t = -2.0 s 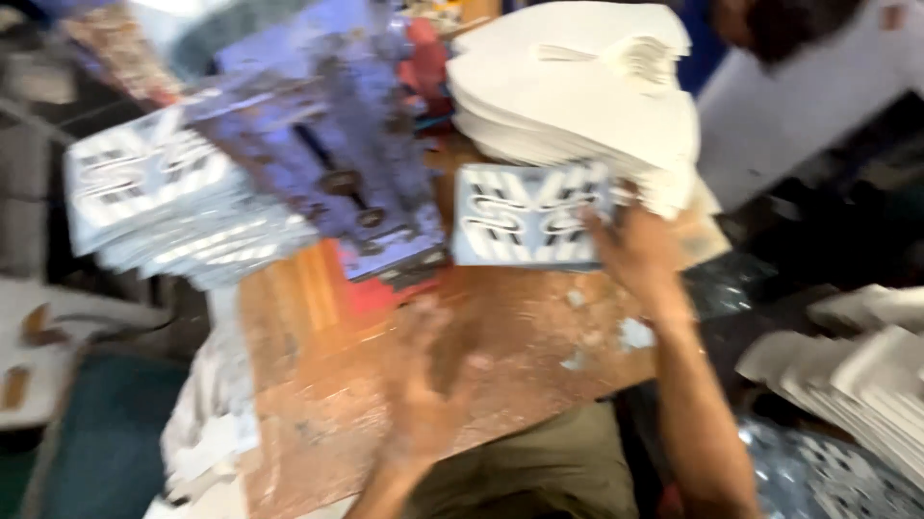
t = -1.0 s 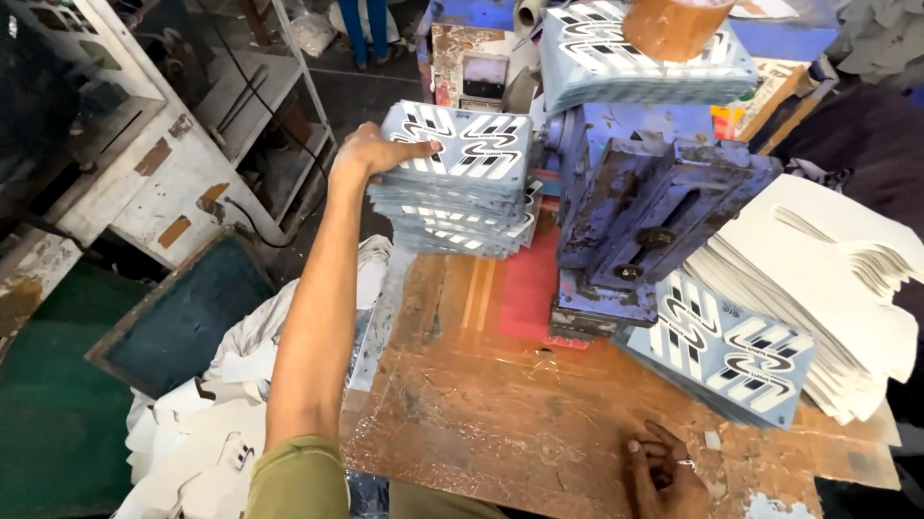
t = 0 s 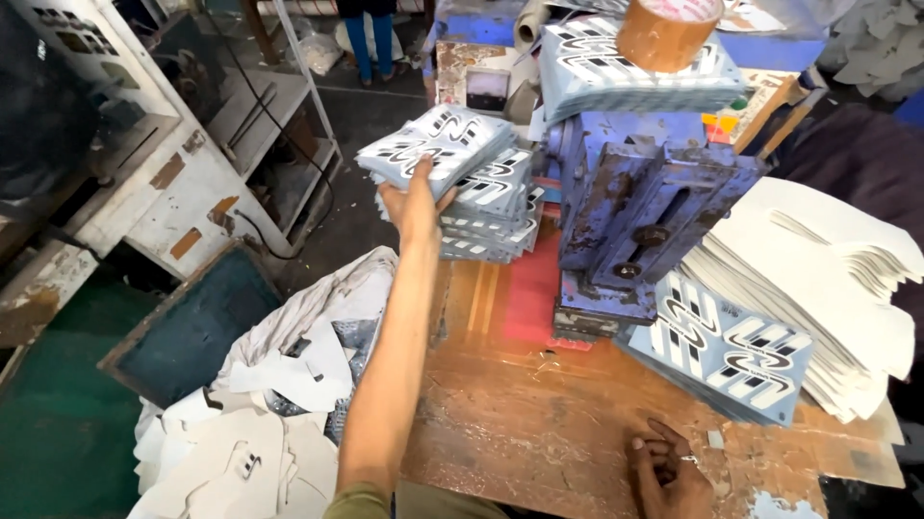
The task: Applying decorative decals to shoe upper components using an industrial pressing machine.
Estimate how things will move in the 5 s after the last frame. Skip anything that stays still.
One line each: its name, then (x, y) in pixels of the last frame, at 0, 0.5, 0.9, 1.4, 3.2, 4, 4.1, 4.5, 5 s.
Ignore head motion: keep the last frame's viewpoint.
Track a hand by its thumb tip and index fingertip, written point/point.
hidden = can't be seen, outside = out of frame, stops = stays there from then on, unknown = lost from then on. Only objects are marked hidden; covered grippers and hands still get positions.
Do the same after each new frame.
thick stack of blue decal sheets: (720, 342) (720, 342) (723, 341) (714, 327) (459, 440) (443, 107) (446, 109) (468, 142) (468, 142)
thin bundle of blue decal sheets: (433, 147) (437, 177) stops
white shoe upper: (830, 242) (830, 242) (830, 242) (830, 242) (830, 242) (830, 242) (830, 242) (812, 255) (887, 334)
left hand: (432, 158)/(408, 159) (474, 321)/(474, 308) (684, 365)/(632, 331) (665, 330)/(633, 332) (354, 448)/(373, 387) (387, 91)/(402, 107) (385, 95)/(399, 102) (346, 201)/(340, 186) (516, 415)/(507, 376)
right hand: (639, 441)/(655, 423) (749, 459)/(781, 449) (811, 383)/(787, 382) (796, 352)/(773, 365) (535, 444)/(538, 435) (525, 387)/(540, 346) (601, 413)/(608, 390) (748, 303)/(809, 262) (878, 387)/(877, 361)

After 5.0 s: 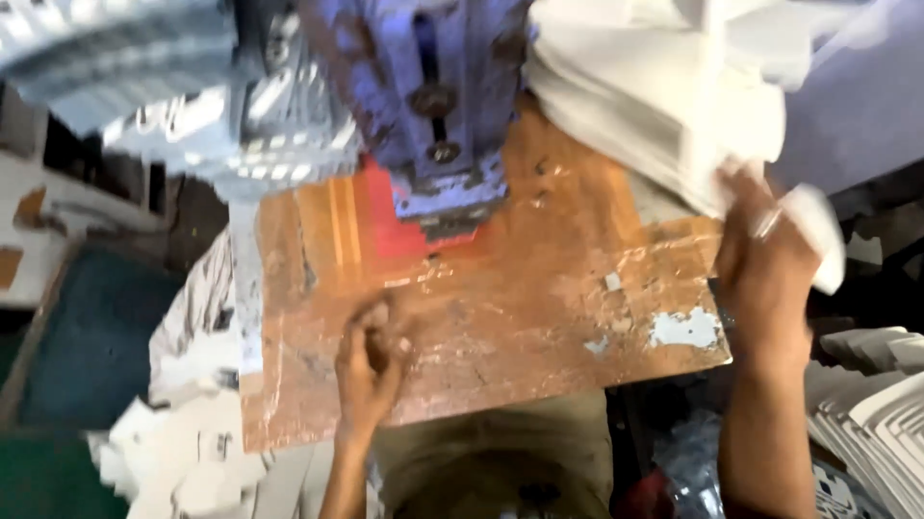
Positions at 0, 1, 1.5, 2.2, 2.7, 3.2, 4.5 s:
white shoe upper: (736, 130) (452, 302) (453, 293) (459, 296) (458, 300) (430, 316) (430, 316)
left hand: (406, 341)/(385, 305) (428, 254)/(393, 196) (429, 252)/(386, 198) (427, 255)/(370, 201) (427, 286)/(388, 234) (106, 22)/outside (127, 109)/(98, 54)
right hand: (731, 193)/(730, 164) (482, 249)/(499, 204) (509, 229)/(517, 190) (506, 219)/(515, 201) (517, 236)/(530, 201) (554, 313)/(557, 283) (529, 361)/(530, 340)

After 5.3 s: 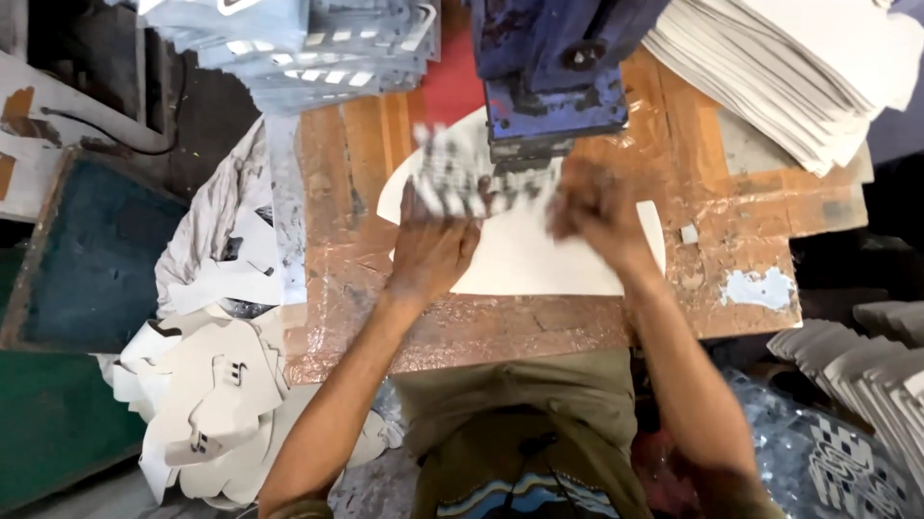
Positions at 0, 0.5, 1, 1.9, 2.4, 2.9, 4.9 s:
clear striped logo decal sheet: (484, 176) (466, 140) stops
clear striped logo decal sheet: hidden hidden hidden hidden hidden outside (726, 241)
left hand: (469, 227)/(464, 187) (477, 219)/(468, 179) (478, 220)/(469, 183) (463, 273)/(446, 231) (413, 300)/(378, 269) outside unknown
right hand: (565, 210)/(562, 170) (554, 174)/(558, 167) (555, 172)/(558, 166) (587, 224)/(598, 198) (606, 274)/(617, 267) (605, 278)/(616, 271) (784, 252)/(786, 252)

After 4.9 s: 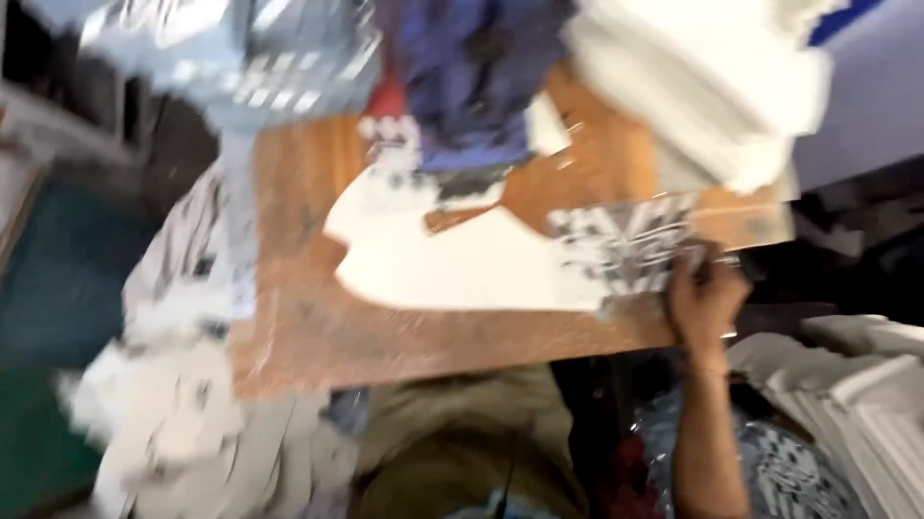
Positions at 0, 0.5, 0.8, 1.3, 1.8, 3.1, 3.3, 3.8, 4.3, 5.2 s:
white shoe upper: (448, 265) (448, 265) (448, 265) (448, 265) (448, 265) (448, 265) (448, 265) (448, 265) (448, 265) (418, 266)
clear striped logo decal sheet: (411, 159) (411, 159) (411, 159) (411, 159) (411, 159) (411, 159) (411, 159) (411, 159) (411, 159) (374, 168)
clear striped logo decal sheet: (624, 248) (596, 227) (593, 234) (576, 228) (591, 240) (625, 254) stops
right hand: (682, 252)/(685, 252) (658, 231)/(654, 236) (656, 235)/(659, 234) (651, 238)/(651, 241) (657, 230)/(658, 236) (463, 430)/(446, 379) (451, 449)/(455, 421) (551, 362)/(546, 340) (600, 333)/(573, 341) (591, 259)/(596, 250)

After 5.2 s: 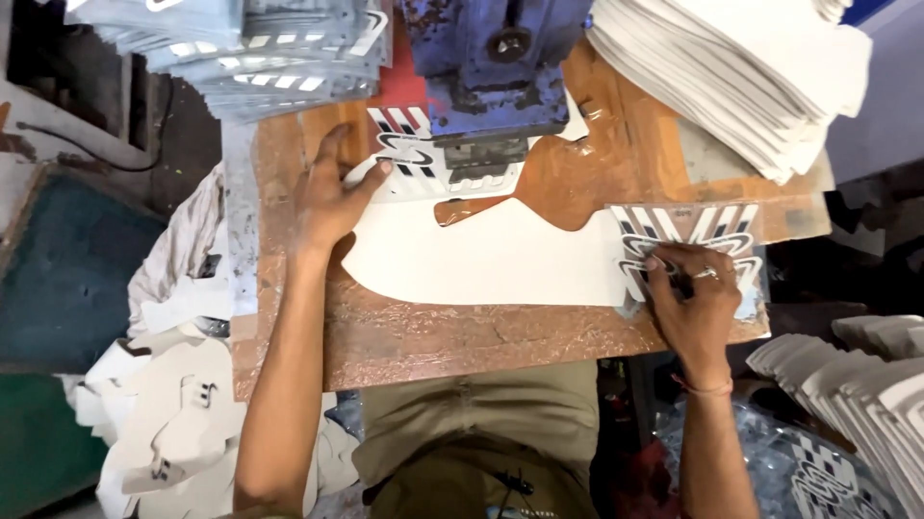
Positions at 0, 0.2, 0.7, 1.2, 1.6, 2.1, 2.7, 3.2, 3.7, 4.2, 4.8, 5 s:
white shoe upper: (462, 259) (434, 280) (333, 374) (328, 370) (360, 359) stops
white shoe upper: (758, 40) (758, 40) outside (622, 247) (484, 334) (481, 257) (472, 252) stops
clear striped logo decal sheet: (430, 153) (385, 185) (266, 277) (250, 279) (257, 272) stops
clear striped logo decal sheet: (684, 257) (684, 257) (684, 257) (684, 257) (684, 257) (684, 257) (751, 306) (456, 239) (423, 145) stops
left hand: (387, 170)/(343, 121) (347, 213)/(313, 165) (221, 344)/(125, 311) (356, 274)/(345, 208) (466, 291)/(417, 213) (442, 200)/(389, 121) (453, 246)/(435, 188) (447, 249)/(430, 200) (452, 238)/(425, 176) (451, 237)/(432, 171) (457, 242)/(437, 175) (457, 242)/(436, 172)
right hand: (655, 262)/(661, 253) (662, 267)/(667, 260) (725, 16)/(734, 17) (620, 321)/(609, 308) (581, 321)/(580, 290) (523, 200)/(555, 147) (805, 317)/(809, 310) (529, 254)/(521, 217) (514, 180)/(523, 171) (517, 173)/(521, 162) (521, 177)/(524, 166) (520, 180)/(522, 170)

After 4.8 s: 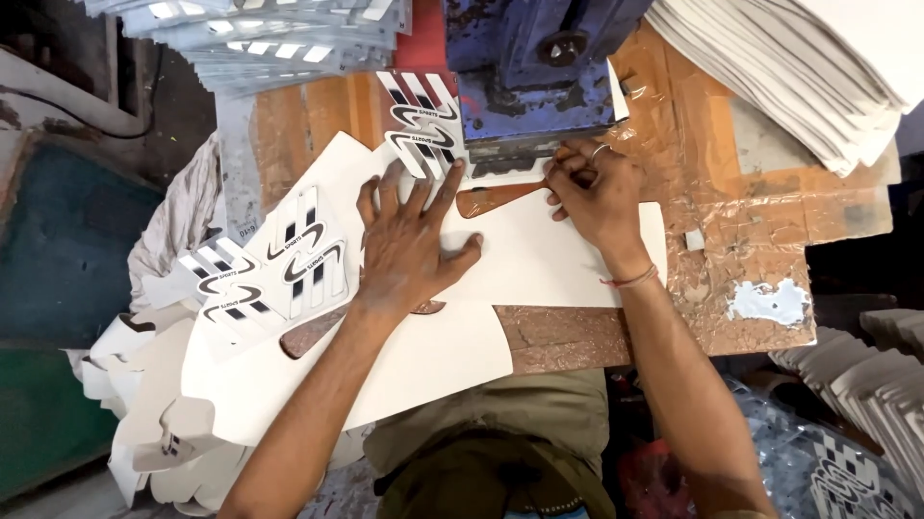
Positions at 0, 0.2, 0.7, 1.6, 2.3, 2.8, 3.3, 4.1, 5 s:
tall uneven pile of blue decal sheets: (282, 40) (282, 40) (282, 40) (287, 25) (243, 29) hidden hidden hidden hidden
white shoe upper: (378, 368) (378, 368) (378, 368) (378, 368) (341, 380) (372, 384) (356, 400) (314, 420) (159, 452)
clear striped logo decal sheet: (264, 274) (264, 274) (264, 274) (264, 274) (258, 275) (274, 302) (254, 420) (446, 425) (586, 241)
clear striped logo decal sheet: (445, 130) (441, 128) (423, 129) stops
left hand: (477, 239)/(456, 164) (477, 240)/(455, 161) (90, 53)/(92, 37) outside (274, 290)/(200, 242) (294, 309)/(243, 265) (275, 513)/(292, 503) (299, 269)/(320, 279) (102, 361)/(20, 349)
right hand: (550, 165)/(553, 152) (549, 169)/(550, 156) (364, 226)/(377, 163) (327, 34)/(357, 57) (623, 287)/(622, 273) (470, 294)/(464, 261) (332, 254)/(299, 219) (487, 510)/(469, 511) unknown

